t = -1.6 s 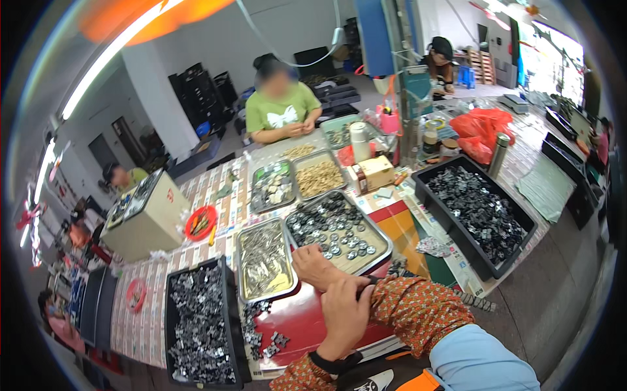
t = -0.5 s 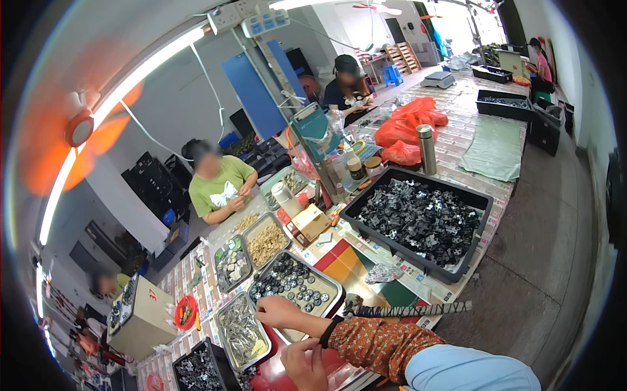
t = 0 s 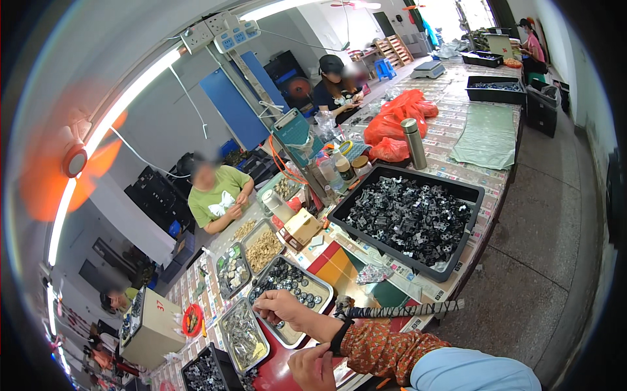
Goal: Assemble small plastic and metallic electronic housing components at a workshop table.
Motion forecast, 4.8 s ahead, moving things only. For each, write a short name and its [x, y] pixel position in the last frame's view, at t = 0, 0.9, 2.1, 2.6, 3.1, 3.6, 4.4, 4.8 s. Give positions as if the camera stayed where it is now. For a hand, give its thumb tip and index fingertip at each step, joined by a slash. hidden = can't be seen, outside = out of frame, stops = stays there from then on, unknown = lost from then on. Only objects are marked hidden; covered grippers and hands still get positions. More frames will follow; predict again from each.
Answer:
left hand: [327, 351]/[324, 345] outside/[300, 387] outside outside outside outside outside outside
right hand: [255, 303]/[255, 309] outside outside [361, 367]/[362, 363] [365, 365]/[359, 360] [363, 366]/[359, 361] [365, 366]/[365, 360] [341, 364]/[336, 360]

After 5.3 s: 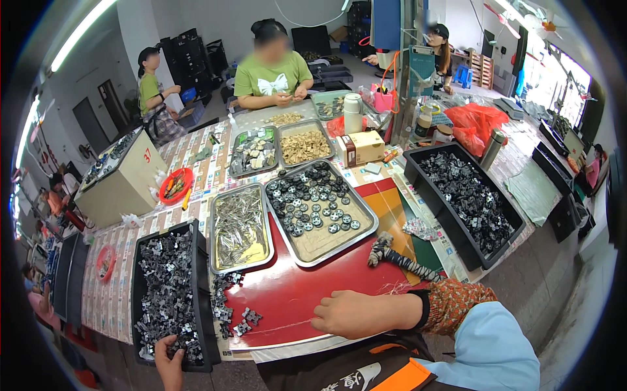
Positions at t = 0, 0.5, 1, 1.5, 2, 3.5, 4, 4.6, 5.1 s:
small black plastic housing: [172, 349] [164, 343] [155, 337] [157, 344] [257, 349] [326, 339] [315, 336] [308, 333] [295, 331]
left hand: [178, 348]/[172, 337] [151, 337]/[146, 330] [162, 337]/[158, 327] [168, 338]/[161, 329] [268, 346]/[270, 334] [320, 344]/[323, 341] [312, 342]/[309, 335] [306, 339]/[304, 333] [297, 337]/[294, 331]
right hand: [335, 326]/[325, 322] [338, 331]/[332, 327] [341, 334]/[334, 331] [335, 328]/[326, 325] [287, 349]/[269, 338] [330, 346]/[335, 335] [324, 343]/[326, 332] [314, 332]/[314, 324] [303, 330]/[304, 322]

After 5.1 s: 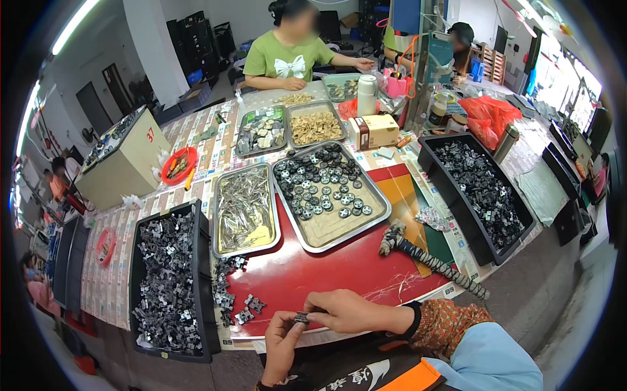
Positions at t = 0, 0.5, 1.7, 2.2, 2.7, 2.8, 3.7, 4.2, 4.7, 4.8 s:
small black plastic housing: [302, 318] [297, 302] [284, 303] [287, 308] [285, 307] [282, 307] [333, 315] [318, 329] [285, 315] [286, 311]
thin metal pin: hidden hidden hidden hidden [248, 213] [247, 219] [342, 312] [330, 307] [320, 302] [326, 291]
left hand: [303, 324]/[300, 317] [296, 310]/[293, 299] [287, 308]/[283, 302] [290, 313]/[286, 307] [286, 313]/[278, 298] [283, 313]/[277, 299] [328, 324]/[326, 314] [317, 336]/[316, 328] [287, 322]/[284, 316] [288, 319]/[283, 314]
right hand: [310, 317]/[312, 308] [319, 291]/[319, 288] [305, 221]/[305, 220] [268, 227]/[265, 226] [265, 231]/[261, 225] [265, 240]/[264, 232] [349, 327]/[345, 318] [334, 340]/[329, 328] [339, 302]/[335, 301] [345, 293]/[341, 292]

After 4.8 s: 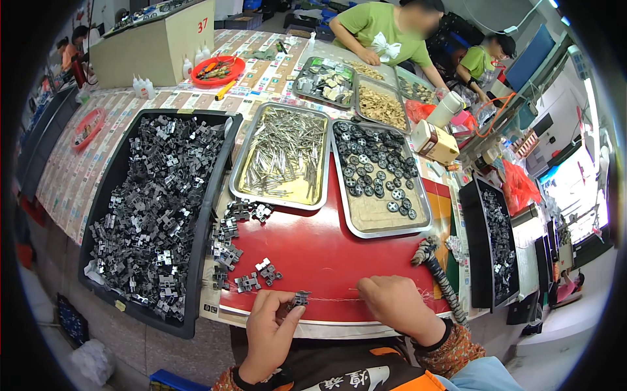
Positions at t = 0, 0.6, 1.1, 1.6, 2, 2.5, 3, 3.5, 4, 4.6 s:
small black plastic housing: [300, 298] [292, 273] [303, 286] stops
thin metal pin: [349, 287] [360, 272] stops
left hand: [300, 309]/[295, 300] [288, 282]/[280, 262] [366, 303]/[367, 295] [440, 328]/[458, 306] [449, 325]/[464, 317] [458, 341]/[459, 338] [436, 330]/[434, 309] [418, 321]/[428, 307] [437, 348]/[444, 340] [478, 337]/[490, 327]
right hand: [369, 295]/[367, 293] [368, 249]/[371, 239] [407, 173]/[399, 174] [400, 153]/[399, 157] [394, 154]/[392, 157] [420, 142]/[417, 145] [481, 144]/[482, 143] [481, 153]/[483, 154] [475, 144]/[474, 143] [410, 155]/[405, 146]

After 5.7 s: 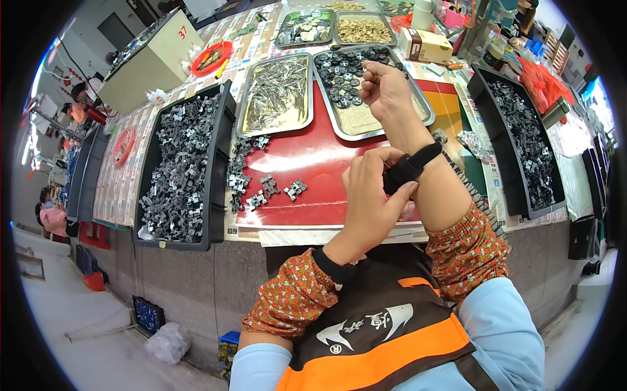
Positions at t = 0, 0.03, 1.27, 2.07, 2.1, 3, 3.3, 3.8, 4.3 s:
left hand: [410, 184]/[398, 155] [410, 185]/[397, 157] [320, 209]/[323, 207] [399, 215]/[399, 208] [401, 211]/[400, 207] [387, 208]/[387, 185] [390, 222]/[394, 193] [389, 217]/[381, 174] [377, 230]/[376, 204]
right hand: [366, 62]/[364, 62] [367, 63]/[364, 62] [313, 177]/[316, 171] [322, 203]/[321, 198] [325, 201]/[323, 197] [340, 185]/[327, 181] [345, 192]/[336, 180] [344, 192]/[338, 181] [336, 182]/[339, 175]

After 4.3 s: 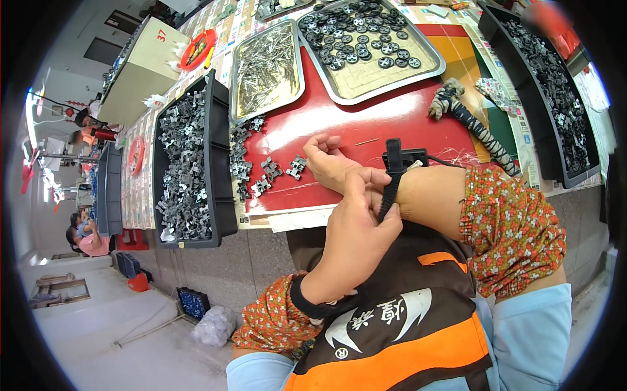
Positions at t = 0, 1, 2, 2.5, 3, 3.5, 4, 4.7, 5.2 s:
left hand: [387, 208]/[382, 179] [388, 196]/[377, 181] [416, 230]/[416, 236] [387, 202]/[379, 186] [402, 201]/[392, 193] [405, 205]/[400, 190] [402, 202]/[396, 180] [389, 186]/[373, 180] [365, 178]/[366, 162]
right hand: [342, 154]/[343, 145] [349, 155]/[342, 150] [337, 149]/[342, 141] [293, 121]/[292, 119] [283, 91]/[283, 95] [298, 72]/[296, 74] [297, 73]/[300, 75] [269, 91]/[272, 97] [310, 138]/[316, 129]

